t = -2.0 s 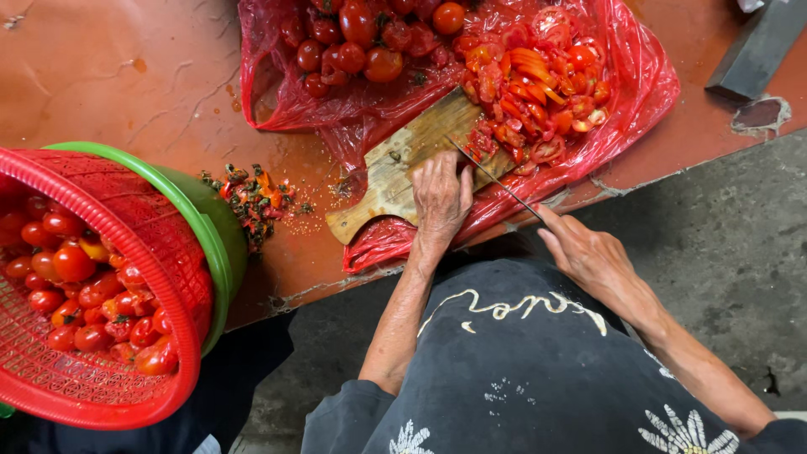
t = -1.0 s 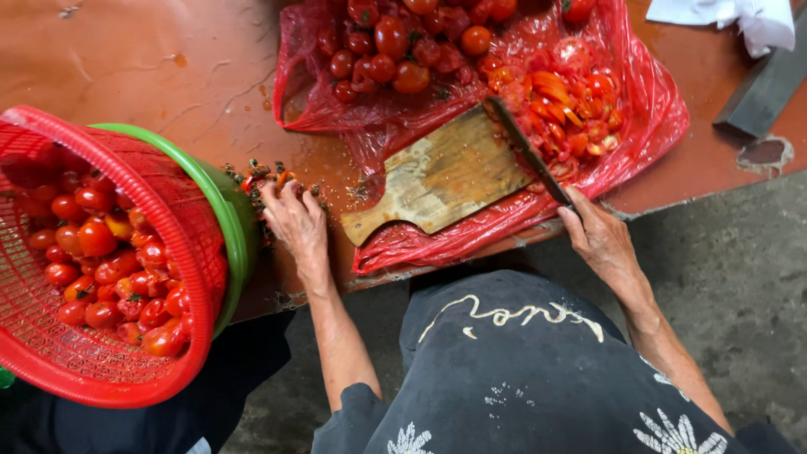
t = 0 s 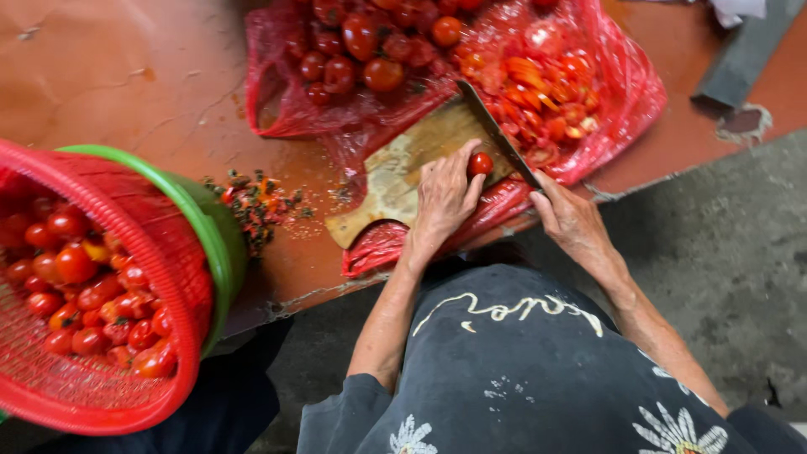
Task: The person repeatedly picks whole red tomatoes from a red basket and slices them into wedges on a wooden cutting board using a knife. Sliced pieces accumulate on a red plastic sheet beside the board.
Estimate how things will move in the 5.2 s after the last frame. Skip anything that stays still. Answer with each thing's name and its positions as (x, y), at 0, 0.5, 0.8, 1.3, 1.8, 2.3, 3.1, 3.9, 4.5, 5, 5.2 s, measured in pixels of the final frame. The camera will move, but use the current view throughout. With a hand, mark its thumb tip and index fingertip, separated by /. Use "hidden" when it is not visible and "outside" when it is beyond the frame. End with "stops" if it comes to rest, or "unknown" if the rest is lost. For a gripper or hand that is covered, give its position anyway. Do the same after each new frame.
kitchen knife: (501, 137) (479, 153) (531, 198) (506, 178) (519, 192) (500, 159) (496, 169) (484, 158) (494, 141) (500, 146) (497, 172)
small round red tomato: (479, 165) (473, 166) (473, 164) (487, 169) (477, 164) (480, 162) (483, 159) (476, 143) hidden hidden hidden
left hand: (480, 175)/(474, 143) (474, 175)/(462, 149) (471, 171)/(463, 148) (487, 182)/(487, 157) (475, 177)/(469, 151) (475, 178)/(469, 155) (477, 176)/(470, 164) (464, 162)/(462, 155) (436, 163)/(433, 159) (272, 208)/(270, 219) (329, 151)/(329, 151)
right hand: (535, 198)/(537, 170) (517, 214)/(516, 183) (567, 254)/(568, 223) (541, 235)/(537, 204) (566, 253)/(562, 220) (541, 219)/(539, 186) (543, 225)/(539, 193) (530, 214)/(526, 184) (535, 195)/(531, 167) (539, 211)/(536, 181) (542, 224)/(539, 193)

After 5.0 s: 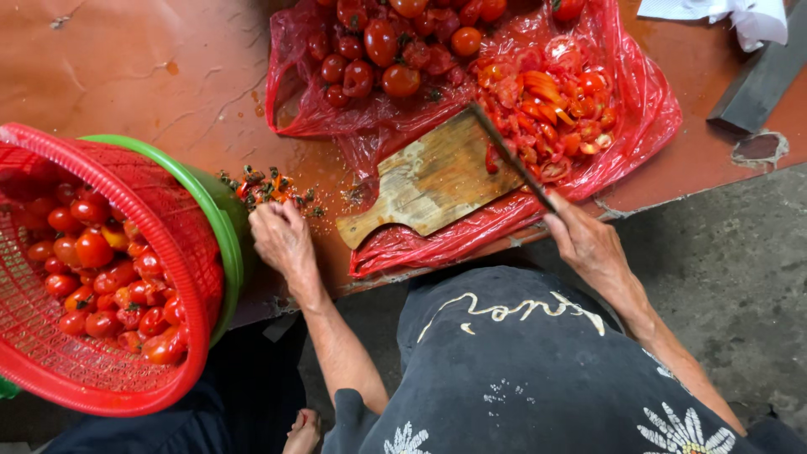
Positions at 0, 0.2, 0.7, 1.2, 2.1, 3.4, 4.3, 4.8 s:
kitchen knife: (512, 156) (508, 181) (515, 170) (494, 187) (502, 161) (515, 188) (501, 192) (520, 199)
soft red tomato: (439, 61) (439, 61) (439, 61) (439, 61) (461, 152) (491, 170) (485, 181) (477, 183)
left hand: (283, 203)/(280, 214) (343, 151)/(342, 151) (428, 89)/(427, 89) (318, 165)/(318, 156) (460, 165)/(461, 159) (490, 185)/(482, 165) (479, 188)/(478, 177) (472, 191)/(470, 184)
right hand: (547, 223)/(546, 193) (549, 235)/(549, 205) (549, 231)/(553, 202) (535, 237)/(533, 209) (535, 218)/(534, 196) (555, 253)/(555, 217) (548, 248)/(545, 216) (565, 261)/(562, 230)

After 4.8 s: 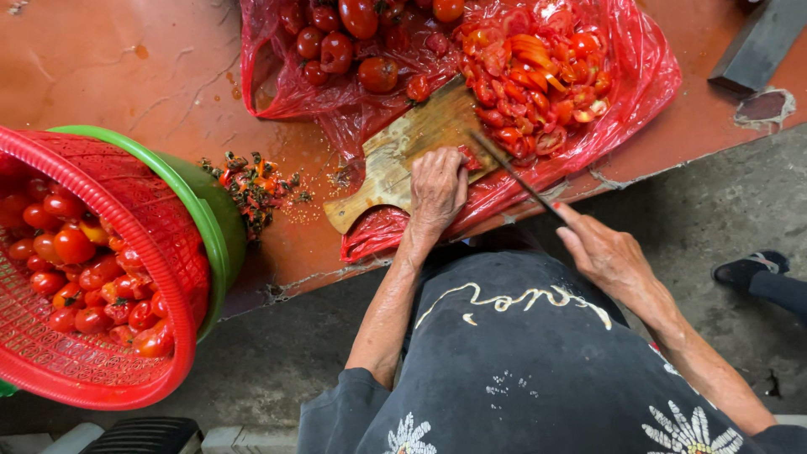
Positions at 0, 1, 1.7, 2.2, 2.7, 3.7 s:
kitchen knife: (514, 174) (528, 112) (515, 136) (497, 167) (505, 153) (480, 157)
small red tomato: (419, 87) (419, 87) (472, 143) (471, 144) (467, 150) (474, 139)
left hand: (464, 168)/(462, 161) (411, 111)/(407, 107) (471, 138)/(469, 126) (468, 146)/(466, 133) (460, 153)/(458, 135) (458, 156)/(455, 151)
right hand: (563, 236)/(559, 204) (567, 180)/(567, 150) (543, 206)/(548, 177) (524, 231)/(529, 200) (531, 221)/(536, 189) (511, 222)/(514, 193)

